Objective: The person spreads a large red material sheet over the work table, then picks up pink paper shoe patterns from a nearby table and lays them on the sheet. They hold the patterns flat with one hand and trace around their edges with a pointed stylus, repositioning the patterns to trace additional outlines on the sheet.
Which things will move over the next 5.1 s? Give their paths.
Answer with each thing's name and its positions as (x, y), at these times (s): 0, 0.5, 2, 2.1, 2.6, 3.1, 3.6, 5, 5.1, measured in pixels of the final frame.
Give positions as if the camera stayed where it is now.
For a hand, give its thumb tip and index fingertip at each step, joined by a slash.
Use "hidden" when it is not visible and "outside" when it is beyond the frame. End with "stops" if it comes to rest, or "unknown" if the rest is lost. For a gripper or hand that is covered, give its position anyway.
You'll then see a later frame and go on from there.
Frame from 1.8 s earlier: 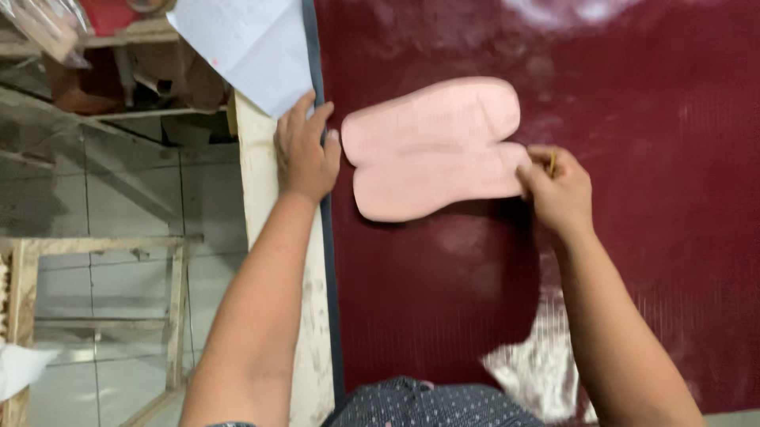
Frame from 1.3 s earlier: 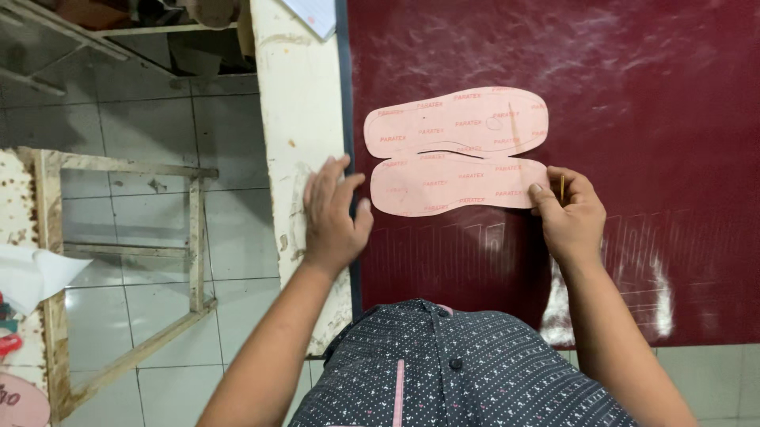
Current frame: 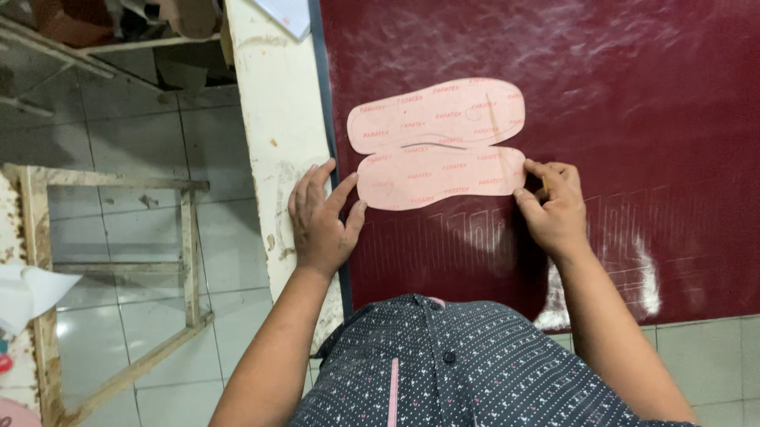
pink double-sole paper pattern: (437, 144) (451, 139) (451, 139) (451, 139) (452, 140) (455, 139) (459, 136) (470, 134) (471, 134)
thin yellow pointed stylus: (540, 190) (572, 207) (607, 247) (587, 221) (558, 182) (559, 182) (563, 177) (569, 171) (571, 172)
left hand: (363, 205)/(354, 179) (375, 202)/(368, 176) (387, 200)/(375, 170) (386, 202)/(375, 171) (386, 200)/(376, 171) (385, 199)/(376, 170) (383, 195)/(379, 169) (390, 192)/(386, 172) (391, 193)/(386, 172)
right hand: (518, 192)/(528, 164) (564, 212)/(560, 195) (600, 248)/(604, 238) (581, 224)/(585, 212) (547, 190)/(556, 166) (544, 187)/(552, 160) (545, 187)/(554, 159) (552, 186)/(563, 157) (553, 186)/(564, 158)

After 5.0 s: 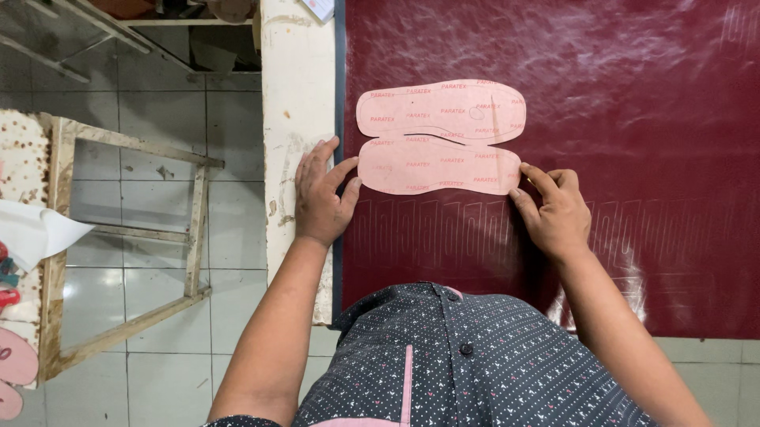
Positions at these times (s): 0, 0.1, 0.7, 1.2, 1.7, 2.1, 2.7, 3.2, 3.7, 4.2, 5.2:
pink double-sole paper pattern: (441, 136) (441, 137) (442, 137) (444, 137) (441, 138) (440, 138) (441, 139) (445, 138) (465, 134) stops
thin yellow pointed stylus: (530, 181) (532, 182) (535, 184) (536, 185) (533, 186) (531, 184) (535, 184) (533, 178) (435, 138) (366, 161) (377, 70)
left hand: (358, 181)/(356, 162) (359, 181)/(357, 162) (361, 181)/(359, 163) (364, 183)/(360, 164) (363, 183)/(358, 165) (385, 195)/(390, 185) (398, 217)/(410, 205) (456, 209)/(445, 169) (463, 211)/(451, 187) (467, 205)/(468, 198) (467, 192)/(462, 176)
right hand: (513, 194)/(526, 168) (514, 194)/(526, 169) (518, 193)/(528, 168) (518, 194)/(529, 169) (515, 195)/(526, 170) (515, 195)/(526, 170) (516, 194)/(528, 169) (518, 193)/(530, 168) (432, 148)/(431, 142) (359, 163)/(366, 160) (364, 71)/(370, 72)

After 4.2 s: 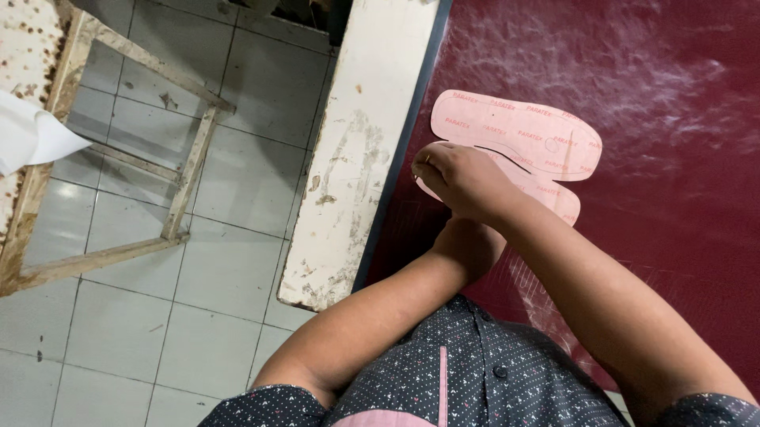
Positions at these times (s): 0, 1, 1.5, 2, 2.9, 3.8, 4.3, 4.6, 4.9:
thin yellow pointed stylus: (423, 170) (466, 80) (553, 94) (622, 172) (613, 191) (565, 233) (462, 192) (509, 179) (557, 166)
left hand: (499, 235)/(500, 228) (507, 225)/(505, 207) (502, 226)/(507, 200) (502, 225)/(515, 198) (496, 206)/(523, 195) (532, 174)/(518, 186) (533, 160)/(519, 191) (518, 192)/(525, 183) (505, 209)/(531, 189)
right hand: (416, 170)/(422, 167) (452, 76)/(457, 79) (547, 91)/(550, 86) (621, 167)/(622, 164) (610, 190)/(614, 185) (555, 237)/(557, 229) (457, 209)/(457, 196) (529, 216)/(531, 213) (556, 172)/(555, 162)

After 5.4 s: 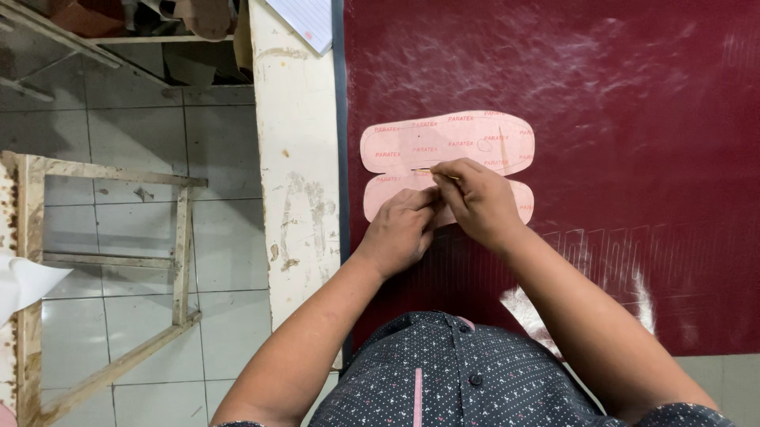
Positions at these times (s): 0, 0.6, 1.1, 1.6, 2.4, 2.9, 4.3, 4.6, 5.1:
pink double-sole paper pattern: (448, 170) (448, 170) (510, 87) (599, 174) (634, 153) (593, 155) (588, 166) stops
thin yellow pointed stylus: (438, 172) (549, 198) (627, 144) (695, 221) outside (732, 194) (718, 200) stops
left hand: (429, 225)/(443, 201) (433, 229)/(447, 201) (439, 224)/(440, 188) (434, 216)/(426, 183) (528, 236)/(515, 201) (533, 230)/(517, 194) (544, 225)/(528, 197) (544, 227)/(536, 203) (545, 227)/(528, 201)
right hand: (440, 179)/(439, 170) (548, 195)/(551, 187) (594, 145)/(597, 133) (670, 213)/(682, 194) (731, 203)/(731, 198) (700, 194)/(710, 183) (694, 200)/(697, 184) stops

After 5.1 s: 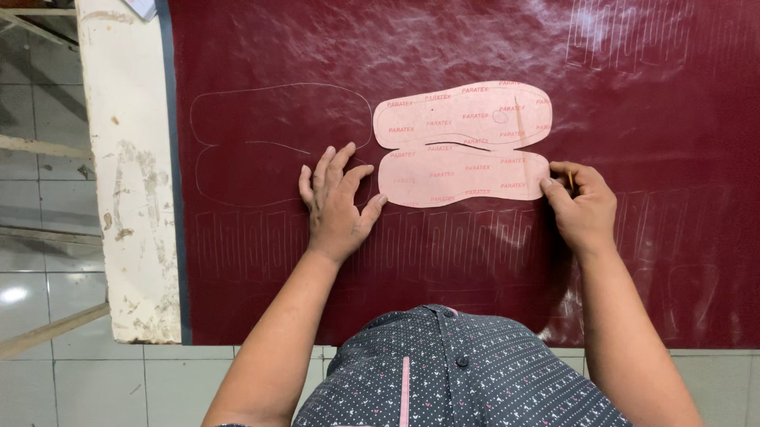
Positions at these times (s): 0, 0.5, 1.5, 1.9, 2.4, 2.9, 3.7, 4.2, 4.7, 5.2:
thin yellow pointed stylus: (571, 180) (570, 181) (569, 185) (569, 184) (570, 186) (570, 186) (569, 186) (567, 185) (559, 184) (449, 171)
left hand: (386, 199)/(370, 172) (382, 197)/(363, 171) (381, 198)/(367, 170) (382, 198)/(374, 173) (381, 199)/(376, 173) (381, 198)/(375, 173) (380, 198)/(373, 174) (380, 198)/(372, 175) (417, 201)/(428, 183) (474, 245)/(466, 192)
right hand: (546, 180)/(554, 168) (544, 181)/(549, 168) (543, 183)/(547, 167) (544, 183)/(547, 168) (545, 184)/(548, 169) (543, 184)/(546, 171) (542, 184)/(545, 168) (542, 184)/(545, 172) (540, 184)/(544, 174) (446, 179)/(442, 169)

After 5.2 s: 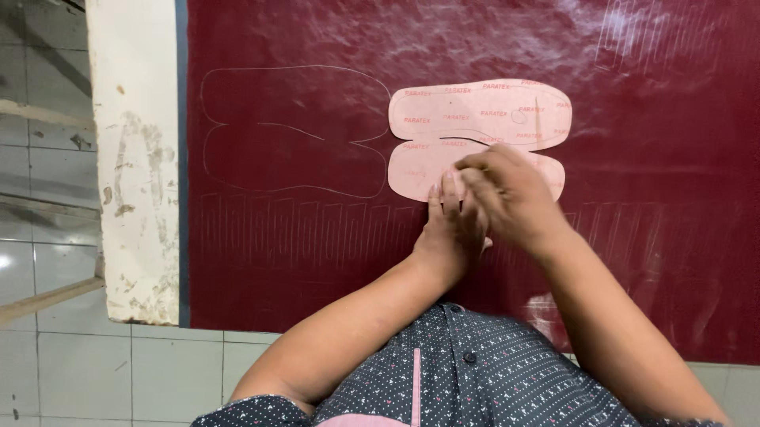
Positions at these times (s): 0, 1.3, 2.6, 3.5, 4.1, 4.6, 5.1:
thin yellow pointed stylus: (473, 170) (580, 183) (395, 158) (463, 132) (534, 153) (555, 162) (555, 216)
left hand: (486, 245)/(482, 192) (448, 209)/(464, 189) (478, 231)/(483, 207) (478, 210)/(480, 178) (472, 212)/(482, 189) (463, 213)/(475, 198) (492, 182)/(472, 188)
right hand: (470, 178)/(466, 167) (555, 186)/(560, 170) (391, 163)/(391, 158) (456, 133)/(459, 129) (526, 151)/(531, 147) (553, 160)/(553, 156) (543, 213)/(547, 208)

